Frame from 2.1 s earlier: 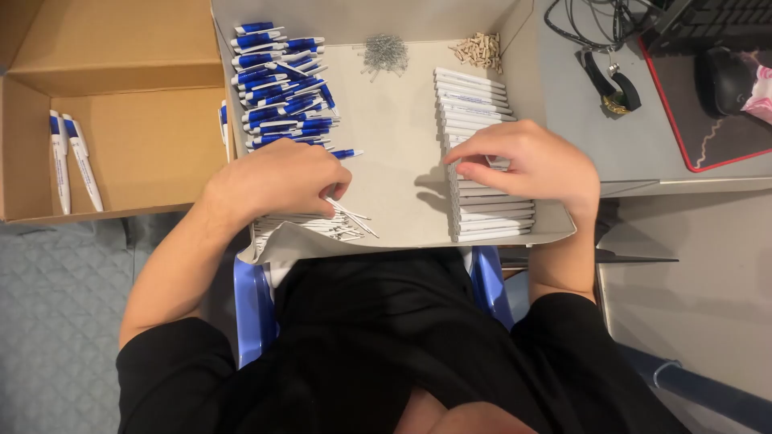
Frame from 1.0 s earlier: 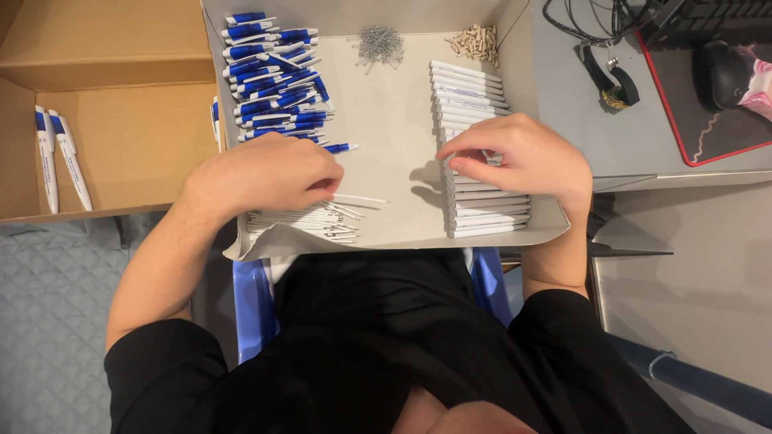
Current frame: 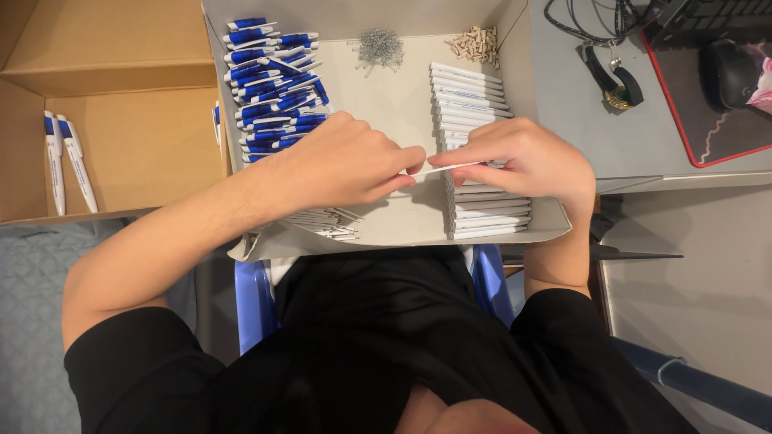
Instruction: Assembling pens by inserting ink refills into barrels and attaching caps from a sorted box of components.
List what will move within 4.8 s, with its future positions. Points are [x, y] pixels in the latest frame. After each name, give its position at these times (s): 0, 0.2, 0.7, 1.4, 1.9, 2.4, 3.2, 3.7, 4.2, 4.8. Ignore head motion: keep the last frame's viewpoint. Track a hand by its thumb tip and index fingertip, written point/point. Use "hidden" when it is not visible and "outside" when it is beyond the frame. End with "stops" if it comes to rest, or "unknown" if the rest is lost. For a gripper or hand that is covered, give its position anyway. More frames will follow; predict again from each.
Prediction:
thin white ink refill: [444, 169] [458, 170] [456, 165] [474, 158] [465, 145] [455, 145] [459, 141] [458, 140] [456, 146] [423, 157]
left hand: [408, 177]/[401, 170] [409, 181]/[400, 169] [316, 135]/[318, 130] [319, 166]/[319, 153] [348, 91]/[342, 84] [369, 60]/[353, 63] [348, 55]/[350, 66] [363, 47]/[349, 48] unknown
right hand: [455, 171]/[429, 167] [459, 174]/[437, 174] [461, 157]/[458, 160] [468, 153]/[475, 154] [468, 146]/[462, 149] [463, 147]/[456, 150] [466, 140]/[457, 145] [467, 139]/[459, 144] [465, 145]/[460, 148] [423, 163]/[425, 166]

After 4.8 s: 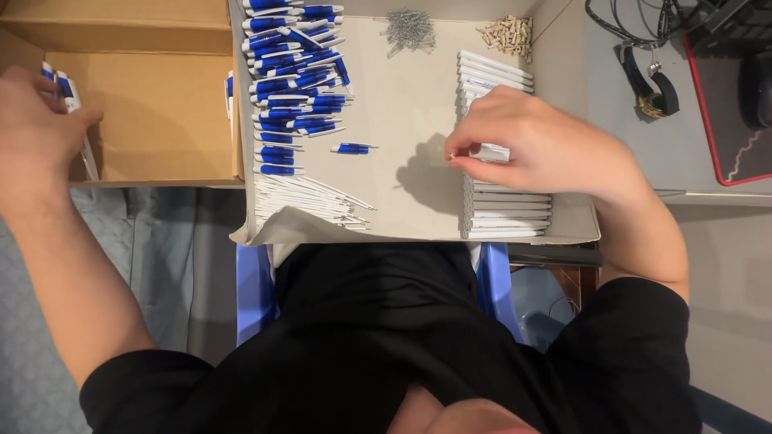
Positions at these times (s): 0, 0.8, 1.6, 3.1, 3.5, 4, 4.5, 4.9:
thin white ink refill: [454, 156] [453, 155] [488, 152] [488, 148] stops
pair of assembled blue-and-white pens: [72, 115] [129, 106] [228, 109] [227, 80] stops
left hand: [99, 113]/[52, 89] [163, 105]/[124, 79] [242, 108]/[239, 78] [404, 43]/[400, 23] [377, 46]/[398, 43] [366, 46]/[397, 39] [372, 43]/[401, 30] [377, 33]/[405, 20]
right hand: [454, 163]/[454, 166] [453, 163]/[453, 166] [487, 159]/[480, 161] [495, 154]/[484, 153] stops

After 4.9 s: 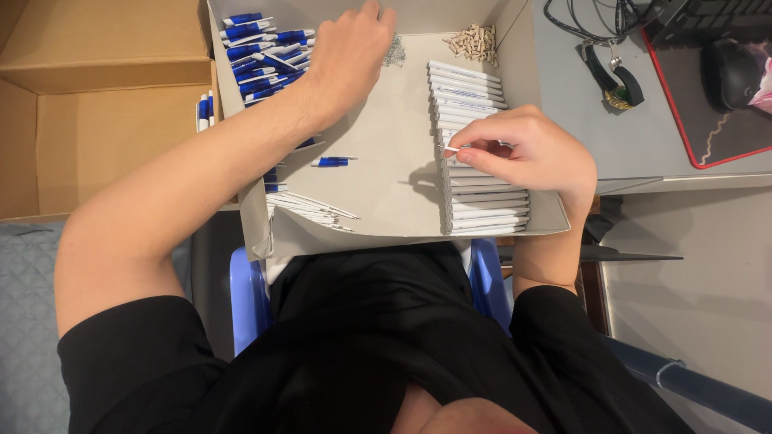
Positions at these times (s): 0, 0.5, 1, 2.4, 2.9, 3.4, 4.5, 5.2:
thin white ink refill: [455, 148] [455, 148] [454, 147] [449, 146] [449, 147] [455, 148] [426, 160] [433, 159]
left hand: [349, 54]/[373, 40] [340, 51]/[380, 26] [335, 29]/outside [348, 25]/[368, 25] unknown
right hand: [460, 154]/[451, 155] [459, 155]/[450, 155] [461, 152]/[451, 153] [454, 150]/[439, 150] [455, 150]/[439, 150] [459, 151]/[442, 150] [437, 162]/[419, 158] [428, 164]/[418, 159]

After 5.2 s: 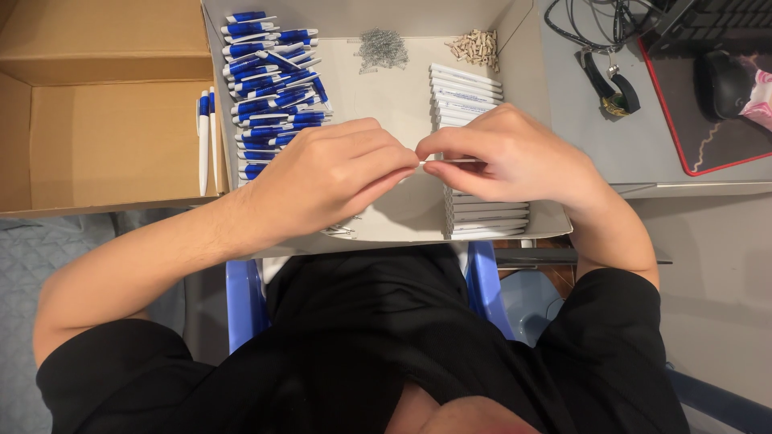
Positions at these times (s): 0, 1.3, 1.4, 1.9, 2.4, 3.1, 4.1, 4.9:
thin white ink refill: [437, 160] [443, 160] [447, 160] [450, 156] [422, 145] [429, 148] hidden hidden
left hand: [410, 171]/[413, 166] [415, 172]/[410, 162] [411, 167]/[408, 164] [414, 162]/[415, 160] [412, 145]/[419, 141] [425, 150]/[432, 150] [491, 113]/[473, 92] [436, 74]/[448, 53]
right hand: [432, 164]/[422, 160] [430, 162]/[434, 165] [432, 165]/[441, 167] [435, 161]/[439, 161] [429, 144]/[436, 158] [448, 153]/[413, 140] [260, 186]/[239, 191] [511, 38]/[483, 54]

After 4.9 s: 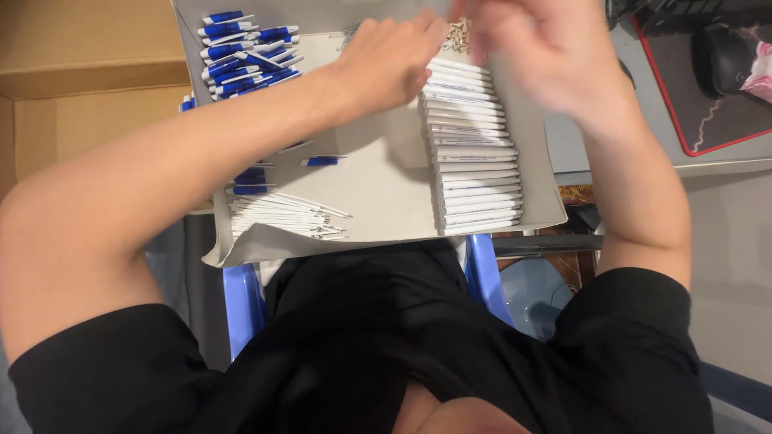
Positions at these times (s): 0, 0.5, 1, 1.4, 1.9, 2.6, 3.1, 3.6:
thin white ink refill: hidden hidden hidden hidden hidden [371, 101] [380, 112] [381, 115]
white pen barrel: hidden [452, 64] [454, 63] [455, 47] [425, 83] [423, 105] [428, 111] [422, 116]
left hand: [421, 63]/[432, 41] [409, 54]/[421, 51] [394, 54]/[416, 47] [381, 41]/[418, 18] [331, 69]/[376, 56] [369, 112]/[332, 100] [315, 114]/[342, 106] [310, 117]/[358, 90]
right hand: [490, 21]/[462, 39] [468, 88]/[452, 112] [452, 105]/[440, 117] [454, 99]/[439, 101] [453, 84]/[450, 44] [445, 108]/[426, 103] [455, 113]/[434, 108] [447, 118]/[426, 112]

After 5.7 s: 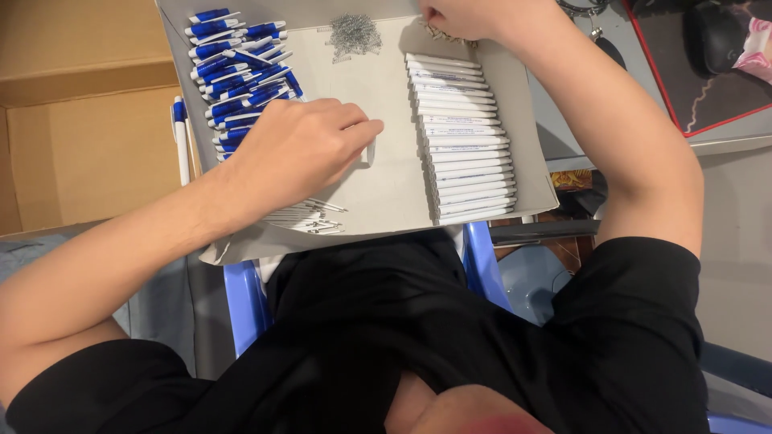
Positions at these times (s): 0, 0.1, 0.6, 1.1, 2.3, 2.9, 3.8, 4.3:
left hand: [349, 129]/[350, 138] [348, 129]/[355, 134] [353, 133]/[369, 127] [365, 138]/[364, 141] [362, 155]/[361, 155] stops
right hand: [437, 19]/[445, 30] [444, 20]/[447, 31] [445, 23]/[454, 27] [409, 29]/[415, 32] [383, 144]/[375, 150] [378, 145]/[369, 156] [376, 138]/[364, 149] [371, 149]/[367, 150]

